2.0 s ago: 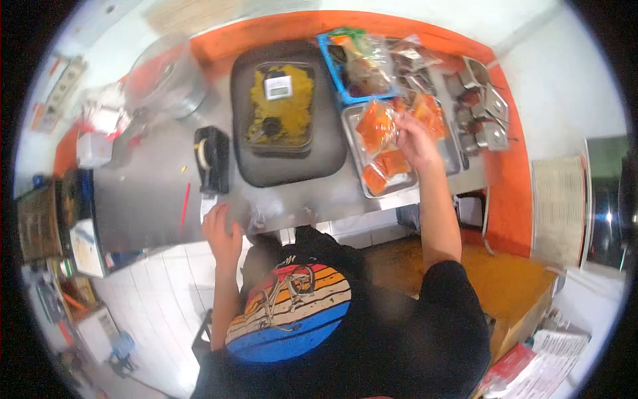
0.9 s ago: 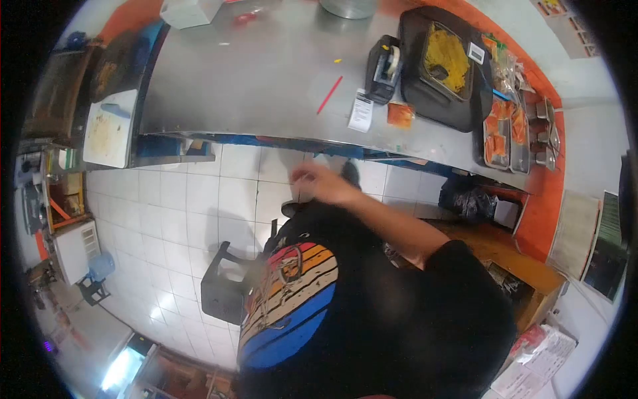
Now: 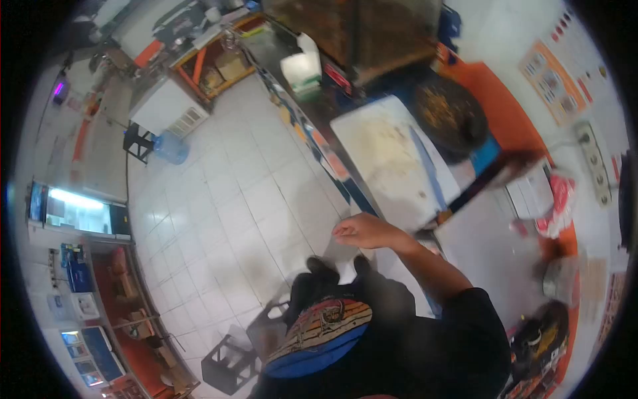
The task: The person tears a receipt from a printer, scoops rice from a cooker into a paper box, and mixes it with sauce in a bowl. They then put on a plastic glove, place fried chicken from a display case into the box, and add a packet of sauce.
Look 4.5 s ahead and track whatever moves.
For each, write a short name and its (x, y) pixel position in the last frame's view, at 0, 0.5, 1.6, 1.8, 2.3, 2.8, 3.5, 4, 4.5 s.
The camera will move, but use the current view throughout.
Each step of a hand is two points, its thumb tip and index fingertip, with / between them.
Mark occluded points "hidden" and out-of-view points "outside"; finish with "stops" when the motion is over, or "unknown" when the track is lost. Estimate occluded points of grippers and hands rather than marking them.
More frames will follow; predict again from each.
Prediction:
stack of pink printed papers: hidden (235, 15) (235, 15) (235, 15) (235, 15) (234, 12) (227, 5) (228, 10) (220, 3)
clear plastic bag: hidden (239, 41) (239, 41) (239, 41) (236, 41) (242, 30) (238, 16) hidden hidden
left hand: (276, 322)/(274, 319) (214, 245)/(215, 245) (179, 124)/(178, 126) (182, 83)/(183, 83) (209, 30)/(205, 33) (222, 18)/(221, 21) (224, 19)/(222, 22) (211, 28)/(210, 28) (197, 43)/(190, 49)
right hand: (340, 241)/(336, 232) (198, 162)/(204, 162) (195, 40)/(198, 41) (208, 23)/(210, 24) (227, 25)/(231, 25) (226, 15)/(228, 16) outside (238, 2)/(241, 0) (215, 25)/(216, 21)

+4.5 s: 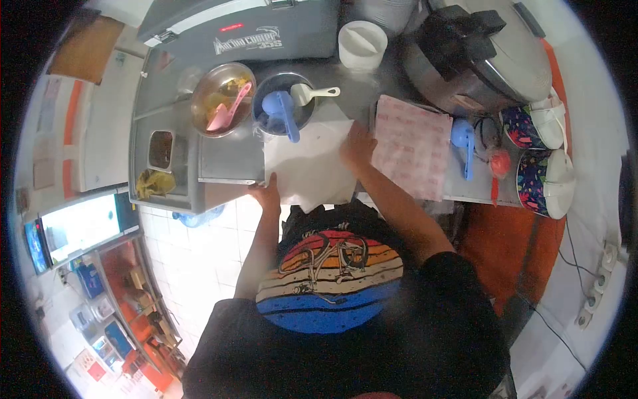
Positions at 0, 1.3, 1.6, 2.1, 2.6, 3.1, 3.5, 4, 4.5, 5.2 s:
orange sauce packet: hidden hidden hidden hidden hidden hidden hidden hidden (166, 45) (239, 141)
white wrapping paper: (310, 160) (290, 164) (397, 153) (412, 145) stops
left hand: (275, 176)/(254, 182) (285, 197)/(286, 175) (351, 160)/(351, 146) (380, 170)/(370, 149) (377, 165)/(366, 149) (161, 84)/(163, 81) (192, 39)/(192, 39) (194, 41)/(189, 42) (142, 43)/(147, 43) (204, 135)/(208, 131)
right hand: (343, 142)/(355, 124) (327, 179)/(322, 174) (438, 166)/(434, 157) (445, 169)/(451, 155) (472, 151)/(477, 146) (412, 153)/(418, 151) (386, 175)/(392, 174) (382, 199)/(388, 199) (376, 176)/(380, 170) (219, 138)/(223, 129)

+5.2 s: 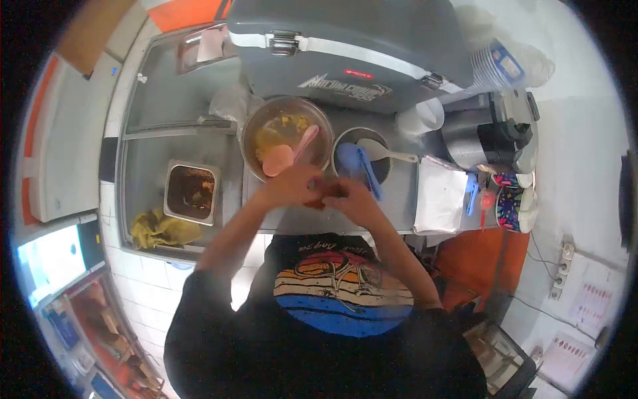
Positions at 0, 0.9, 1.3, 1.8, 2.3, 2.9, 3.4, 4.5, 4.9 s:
blue rice scoop: (472, 191) (472, 191) (470, 187) (503, 204) hidden hidden hidden hidden hidden
rice cooker lid: (518, 125) (518, 125) (525, 133) (546, 147) (526, 117) hidden hidden hidden hidden
left hand: (318, 196)/(315, 189) (369, 181)/(370, 172) (524, 148)/(527, 134) (571, 160)/(577, 134) (544, 155)/(548, 140) (426, 254)/(423, 241) outside outside outside
right hand: (329, 198)/(328, 187) (454, 214)/(454, 212) (469, 196)/(474, 191) (502, 214)/(501, 207) (466, 164)/(464, 156) (356, 245)/(346, 239) (271, 321)/(262, 315) outside outside

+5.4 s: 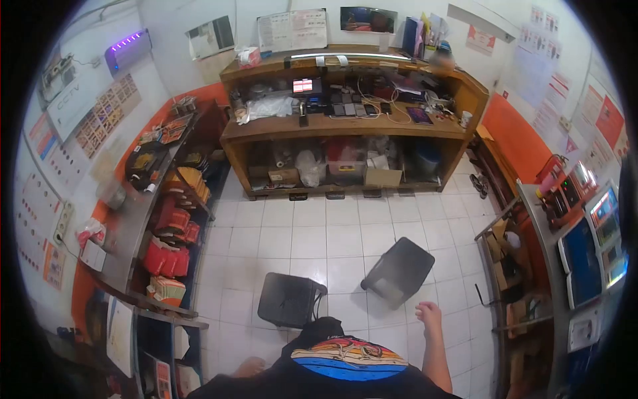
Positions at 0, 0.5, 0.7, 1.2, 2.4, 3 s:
left hand: (261, 362)/(264, 357) (283, 244)/(281, 247) (294, 172)/(293, 173) (300, 121)/(299, 122) (317, 57)/(317, 52) (326, 54)/(325, 49)
right hand: (421, 307)/(421, 304) (390, 200)/(389, 201) (392, 175)/(391, 176) (374, 124)/(373, 126) (322, 60)/(325, 57) (342, 56)/(349, 56)

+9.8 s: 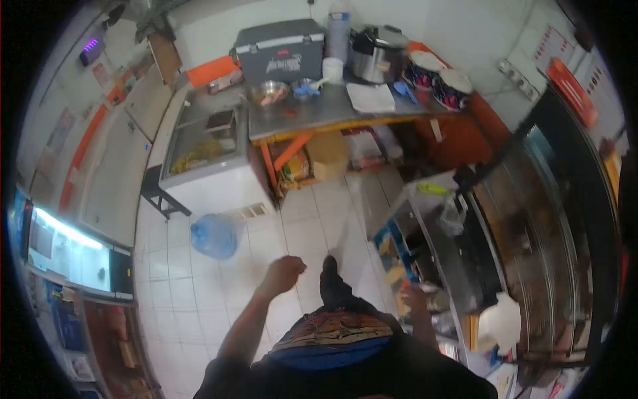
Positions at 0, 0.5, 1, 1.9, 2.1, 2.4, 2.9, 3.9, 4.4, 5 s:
blue rice scoop: (404, 91) (404, 91) (404, 91) (404, 91) (404, 91) (404, 91) (404, 91) (401, 89) (408, 64) (372, 47)
rice cooker lid: (384, 37) (384, 37) (384, 37) (384, 37) (384, 37) (384, 37) (384, 37) (379, 38) (383, 30) (391, 24)
brown paper box: hidden outside outside outside outside outside (340, 65) (341, 84) stops
left hand: (301, 271)/(301, 271) (293, 96)/(290, 99) outside outside outside outside (342, 62)/(342, 63) (362, 29)/(362, 23) (382, 8)/(378, 3) outside
right hand: (411, 287)/(406, 284) (378, 152)/(378, 153) (358, 94)/(360, 96) (382, 74)/(382, 76) (381, 71)/(380, 73) (374, 66)/(373, 67) (343, 64)/(345, 55) (406, 89)/(410, 86) (411, 59)/(409, 58) (379, 44)/(380, 45)

